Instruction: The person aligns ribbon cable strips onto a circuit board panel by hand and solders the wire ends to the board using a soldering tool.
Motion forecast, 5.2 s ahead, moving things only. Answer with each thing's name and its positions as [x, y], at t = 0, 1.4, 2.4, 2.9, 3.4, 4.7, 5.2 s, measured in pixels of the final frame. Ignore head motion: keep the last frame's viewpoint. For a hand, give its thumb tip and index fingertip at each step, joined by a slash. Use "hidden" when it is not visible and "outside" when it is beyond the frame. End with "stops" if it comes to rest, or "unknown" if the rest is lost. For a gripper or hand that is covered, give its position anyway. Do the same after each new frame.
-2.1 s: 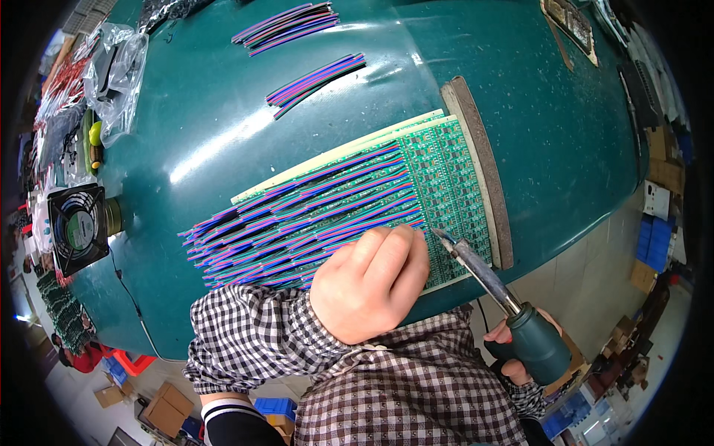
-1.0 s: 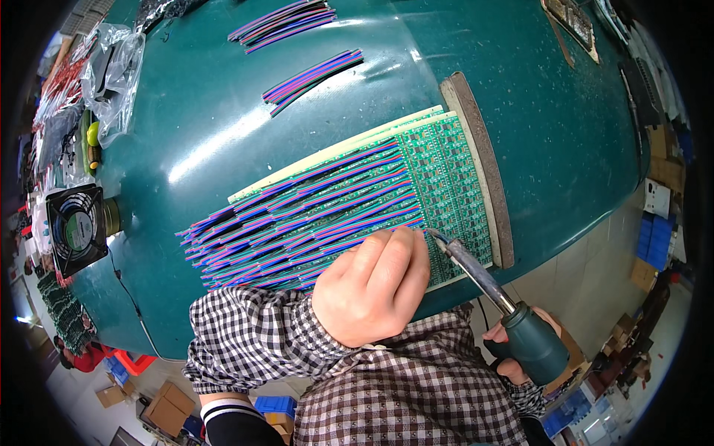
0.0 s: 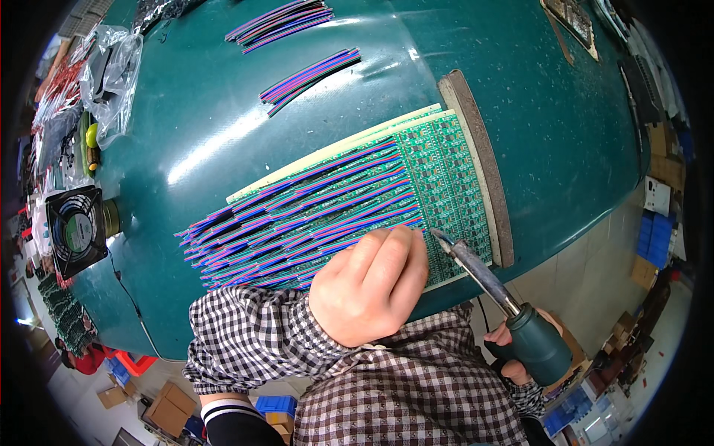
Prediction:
teal soldering gun: [522, 317] [518, 317] [547, 297] [574, 254] [574, 246] [532, 314] [517, 315]
multicolored ribbon cable strip: [417, 225] [417, 228] [414, 225] [363, 254] [363, 254] hidden hidden
multicolored ribbon cable strip: hidden hidden hidden hidden [340, 68] [417, 234] [418, 235]
left hand: [399, 267]/[412, 235] [403, 259]/[416, 238] [401, 262]/[416, 236] [308, 103]/[305, 97] [316, 80]/[317, 72] [399, 265]/[419, 238] [402, 265]/[419, 238]
right hand: [495, 371]/[491, 333] [485, 375]/[489, 332] [534, 356]/[512, 296] [586, 300]/[545, 254] [587, 294]/[547, 248] [510, 369]/[505, 323] [488, 369]/[491, 330]

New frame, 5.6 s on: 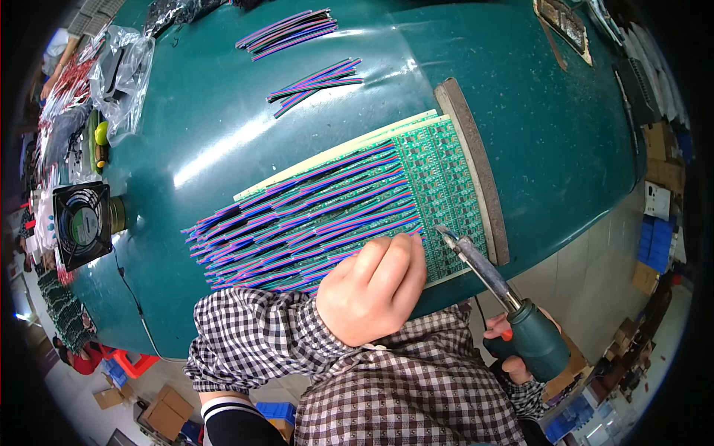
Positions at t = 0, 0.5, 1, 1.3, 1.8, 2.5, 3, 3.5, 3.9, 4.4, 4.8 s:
right hand: [492, 367]/[491, 328] [491, 369]/[488, 333] [491, 370]/[488, 333] [494, 369]/[488, 332] [497, 370]/[489, 340] [492, 370]/[486, 338] [499, 372]/[492, 330] [498, 371]/[489, 337] [493, 371]/[486, 336] [496, 373]/[487, 338] [517, 364]/[506, 310]

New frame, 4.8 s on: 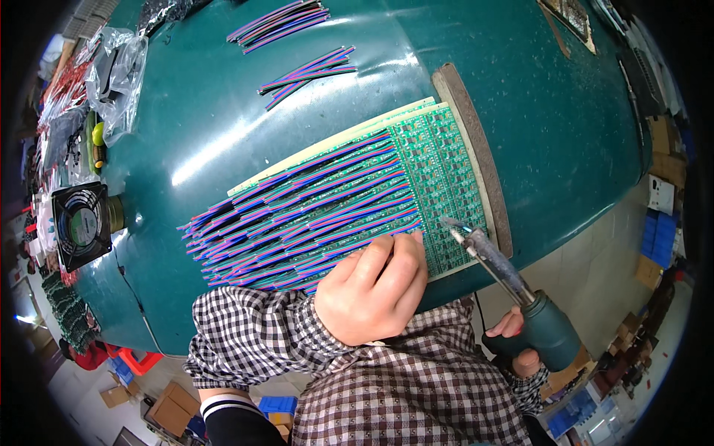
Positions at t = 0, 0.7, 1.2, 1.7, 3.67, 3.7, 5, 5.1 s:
teal soldering gun: [535, 304] [589, 250] [585, 256] [579, 260] [518, 319] stops
multicolored ribbon cable strip: [414, 230] [368, 260] [368, 260] hidden hidden hidden hidden hidden
multicolored ribbon cable strip: hidden hidden [330, 71] [405, 223] [417, 238] stops
left hand: [397, 260]/[414, 237] [291, 85]/[296, 70] [305, 84]/[310, 76] [396, 235]/[395, 224] [401, 274]/[413, 248] stops
right hand: [518, 364]/[509, 307] [600, 295]/[557, 247] [597, 306]/[556, 254] [592, 308]/[550, 261] [484, 375]/[491, 331] [486, 375]/[491, 331] [495, 375]/[490, 339] [493, 375]/[488, 340]

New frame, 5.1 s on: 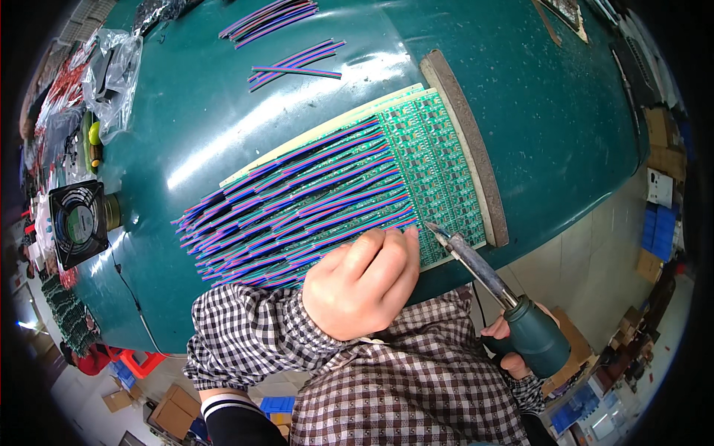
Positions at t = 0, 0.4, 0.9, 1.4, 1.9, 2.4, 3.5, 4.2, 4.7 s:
teal soldering gun: [519, 309] [515, 309] [518, 310] [517, 311] [514, 310] [519, 314] [515, 312] [521, 311] [568, 252]
right hand: [494, 364]/[488, 330] [491, 364]/[486, 329] [491, 367]/[487, 330] [493, 369]/[489, 327] [489, 365]/[484, 331] [496, 369]/[491, 327] [492, 369]/[486, 331] [492, 370]/[488, 332] [580, 303]/[535, 255]

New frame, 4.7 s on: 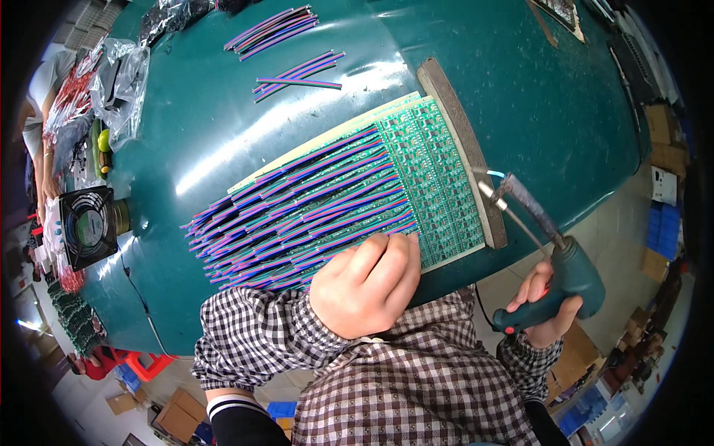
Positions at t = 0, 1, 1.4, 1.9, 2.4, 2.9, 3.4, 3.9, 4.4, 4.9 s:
teal soldering gun: [567, 254] [588, 172] [587, 190] [587, 256] [562, 300] [523, 314] [516, 314] [551, 303] [526, 318] [517, 318]
multicolored ribbon cable strip: [409, 231] [369, 257] hidden hidden hidden hidden hidden hidden hidden hidden
multicolored ribbon cable strip: [299, 83] [333, 58] [412, 248] [421, 241] [415, 239] stops
left hand: [396, 265]/[410, 238] [298, 87]/[318, 73] [393, 266]/[414, 240] [397, 270]/[414, 239] [401, 276]/[418, 244] stops
right hand: [579, 304]/[535, 258] [612, 207]/[562, 173] [611, 228]/[559, 195] [600, 301]/[564, 251] [561, 355]/[527, 303] [495, 370]/[498, 335] [489, 368]/[490, 333] [541, 360]/[530, 312] [499, 377]/[493, 335] [492, 374]/[490, 334]

